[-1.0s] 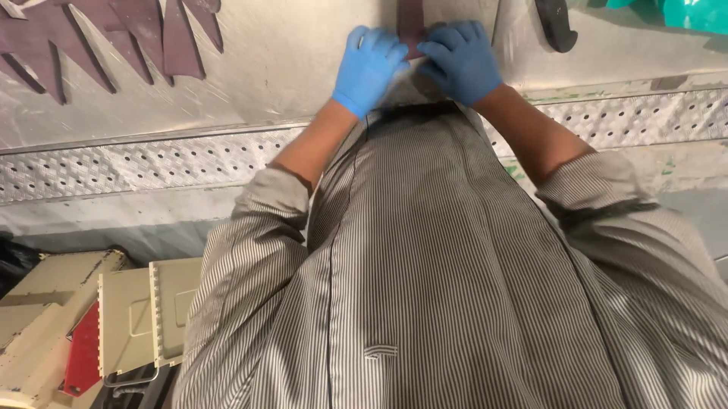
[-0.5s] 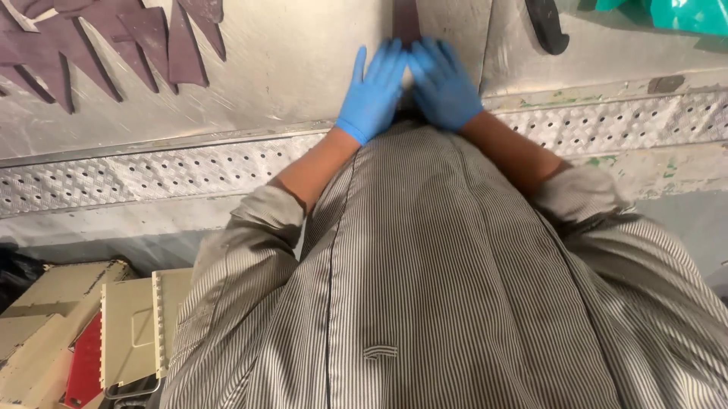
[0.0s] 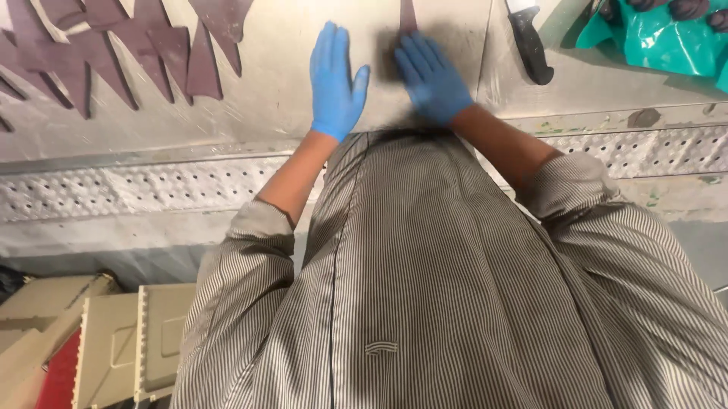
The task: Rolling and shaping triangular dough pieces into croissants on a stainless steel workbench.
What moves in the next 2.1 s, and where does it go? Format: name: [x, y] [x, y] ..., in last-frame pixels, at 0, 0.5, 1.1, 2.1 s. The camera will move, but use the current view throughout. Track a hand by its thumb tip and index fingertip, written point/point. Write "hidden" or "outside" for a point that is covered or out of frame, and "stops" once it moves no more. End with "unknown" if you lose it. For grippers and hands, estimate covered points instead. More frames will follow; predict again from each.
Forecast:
purple dough piece: [407, 32] [442, 37] [693, 81] outside
left hand: [364, 69]/[341, 32] [426, 53]/[423, 34] [613, 78]/[622, 52] outside
right hand: [410, 86]/[400, 53] [463, 25]/[448, 44] outside/[699, 45] outside

